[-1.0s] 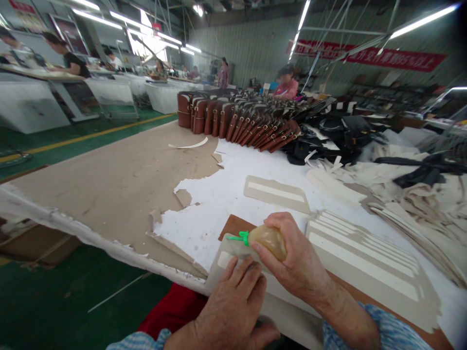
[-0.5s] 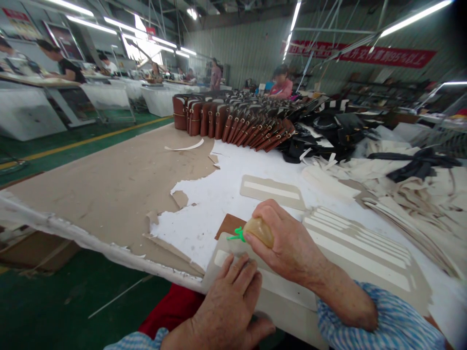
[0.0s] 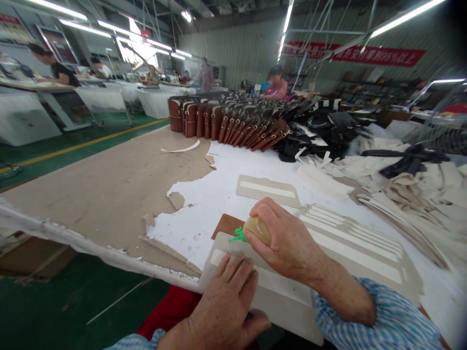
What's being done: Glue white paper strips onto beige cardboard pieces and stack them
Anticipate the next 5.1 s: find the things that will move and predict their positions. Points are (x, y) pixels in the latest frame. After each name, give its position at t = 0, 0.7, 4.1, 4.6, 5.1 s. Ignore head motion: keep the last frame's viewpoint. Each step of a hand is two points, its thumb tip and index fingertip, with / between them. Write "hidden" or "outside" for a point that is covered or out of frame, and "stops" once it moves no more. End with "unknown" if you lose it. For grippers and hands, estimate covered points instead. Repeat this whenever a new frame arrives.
glue bottle with green nozzle: (255, 230) (304, 243) outside stops
white paper strip: hidden hidden (373, 222) (269, 279) (268, 266)
left hand: (272, 323)/(260, 275) (262, 318)/(258, 276) unknown
right hand: (250, 230)/(250, 223) (294, 239)/(298, 233) (396, 254)/(379, 231) (337, 325)/(321, 301) (320, 277)/(314, 287)

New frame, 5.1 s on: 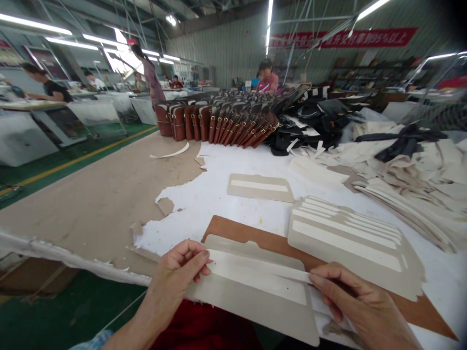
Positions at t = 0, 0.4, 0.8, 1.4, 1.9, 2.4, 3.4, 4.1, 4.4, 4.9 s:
beige cardboard piece: (252, 287) (250, 284) (250, 280) (249, 277) (249, 279) (247, 279) (253, 281) (253, 279) (256, 281) (245, 284)
white paper strip: (257, 266) (253, 256) (253, 255) (252, 255) (249, 253) (248, 252) (254, 249) (254, 252) (255, 252) (248, 254)
left hand: (210, 250)/(207, 262) (205, 242)/(207, 249) (205, 243)/(207, 237) (205, 243)/(207, 238) (208, 240)/(212, 242) (207, 241)/(208, 241) (244, 266)/(249, 253) (243, 260)/(239, 252) (235, 259)/(234, 254) (200, 258)/(200, 236)
right hand: (311, 274)/(308, 284) (297, 264)/(297, 265) unknown

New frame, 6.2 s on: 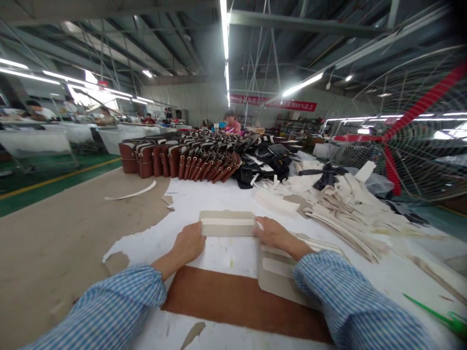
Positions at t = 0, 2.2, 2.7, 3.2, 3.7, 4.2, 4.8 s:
glue bottle with green nozzle: (452, 327) (452, 327) (368, 312) (291, 300) (220, 288) (211, 288) (202, 281)
right hand: (253, 231)/(254, 224) outside unknown

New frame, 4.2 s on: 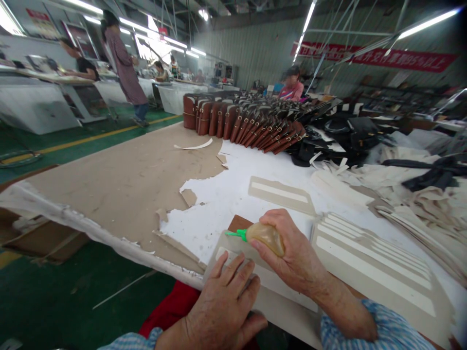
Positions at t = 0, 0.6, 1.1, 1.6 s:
glue bottle with green nozzle: (263, 237) (259, 229) (262, 226) (258, 226)
right hand: (257, 240)/(258, 227) (250, 231)/(250, 221) (254, 229)/(254, 217) (252, 228)/(252, 215)

